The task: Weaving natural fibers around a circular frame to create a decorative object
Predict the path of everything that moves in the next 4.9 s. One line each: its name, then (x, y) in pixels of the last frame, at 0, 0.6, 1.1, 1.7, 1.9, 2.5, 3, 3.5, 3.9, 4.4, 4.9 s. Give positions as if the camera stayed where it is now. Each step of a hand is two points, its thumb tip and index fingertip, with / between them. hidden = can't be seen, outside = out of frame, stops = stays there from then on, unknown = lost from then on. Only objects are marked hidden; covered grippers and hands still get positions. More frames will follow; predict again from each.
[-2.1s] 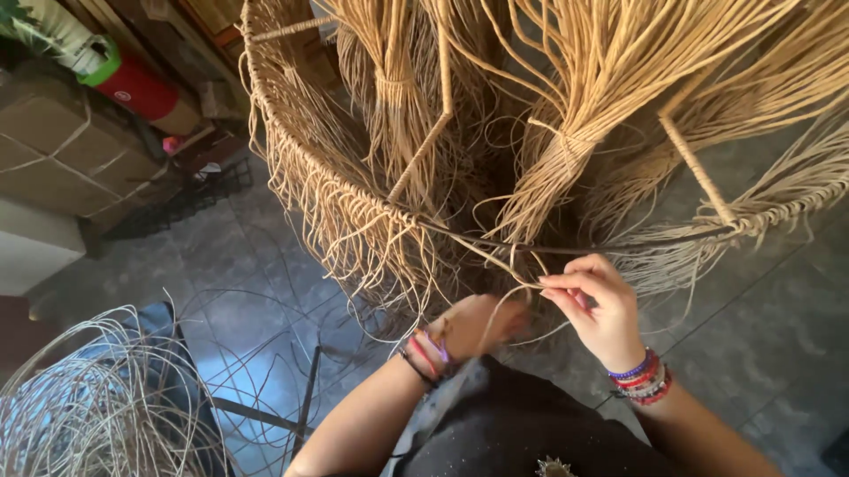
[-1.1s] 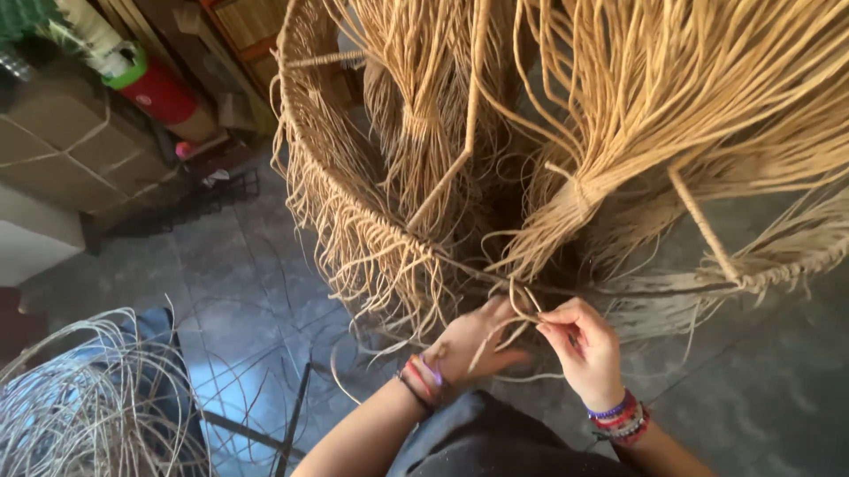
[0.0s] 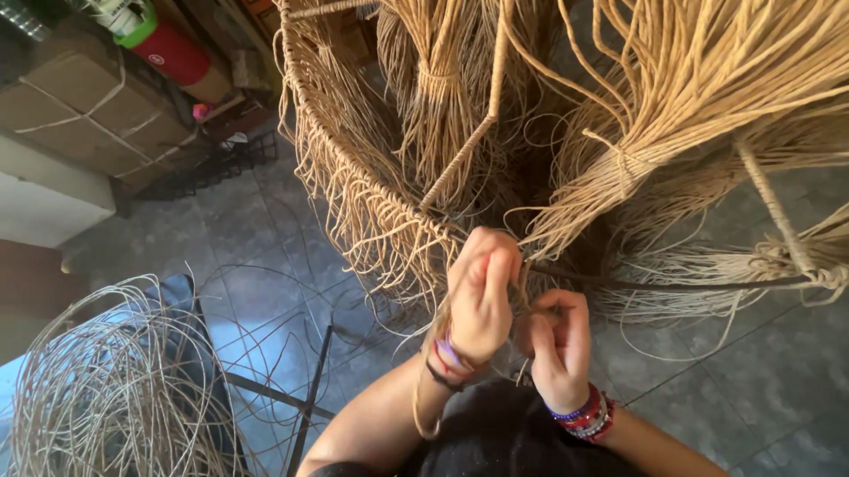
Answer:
tan fiber strand: (520, 291) (528, 291) (527, 302) (519, 312) (475, 287) (450, 271) hidden hidden hidden hidden hidden
tan fiber strand: hidden hidden hidden hidden hidden hidden hidden hidden (175, 369) (71, 458) outside
left hand: (496, 248)/(513, 280) (471, 167)/(476, 214) (489, 292)/(514, 317) (473, 328)/(474, 368) (432, 304)/(442, 340) (420, 341)/(466, 321) (261, 438)/(277, 423) outside/(122, 470) (124, 441)/(126, 427) outside/(18, 466) outside
right hand: (535, 318)/(538, 311) (543, 321)/(524, 314) (535, 336)/(525, 330) (555, 286)/(561, 277) (558, 288)/(558, 270) (521, 314)/(511, 288) (313, 455)/(284, 453) (179, 446)/(147, 443) (173, 373)/(181, 363) (82, 437)/(111, 402) (64, 427)/(37, 416)

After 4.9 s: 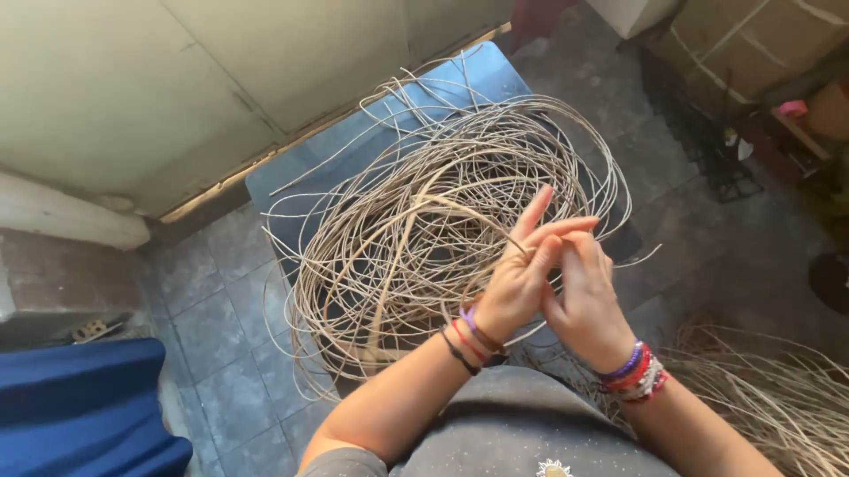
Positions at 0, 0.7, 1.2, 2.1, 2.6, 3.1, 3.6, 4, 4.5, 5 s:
tan fiber strand: (464, 212) (452, 234) (489, 244) (490, 450) (486, 454) outside (454, 446) (528, 426) outside outside
left hand: (556, 238)/(591, 224) (492, 221)/(531, 232) (515, 244)/(546, 251) outside outside (463, 391)/(463, 414) (471, 467)/(507, 455) (451, 410)/(461, 424) outside outside
right hand: (534, 279)/(543, 248) (521, 279)/(514, 270) (518, 278)/(507, 284) (532, 466)/(518, 448) outside outside (512, 472)/outside outside outside outside

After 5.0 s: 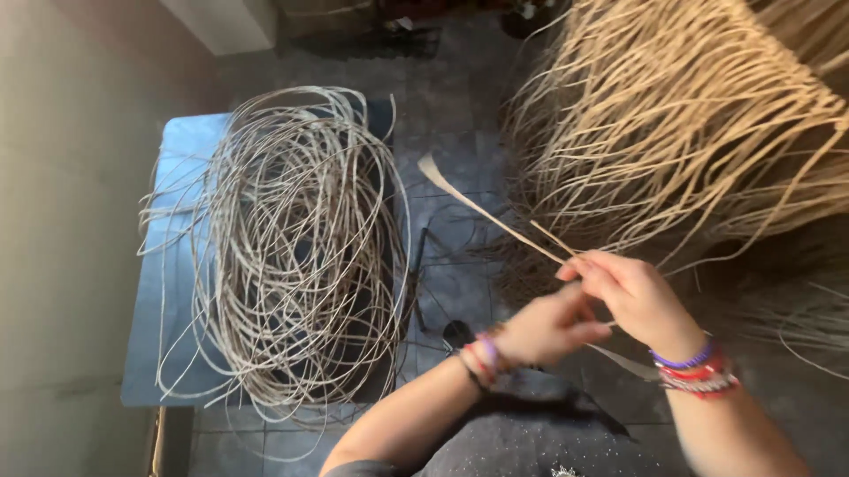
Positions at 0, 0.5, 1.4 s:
tan fiber strand: (550, 257) (626, 280) (722, 342)
left hand: (596, 318)/(592, 301) (574, 226)/(594, 255) (740, 306)/(768, 328)
right hand: (580, 268)/(559, 279) (679, 312)/(649, 323) (728, 374)/(703, 382)

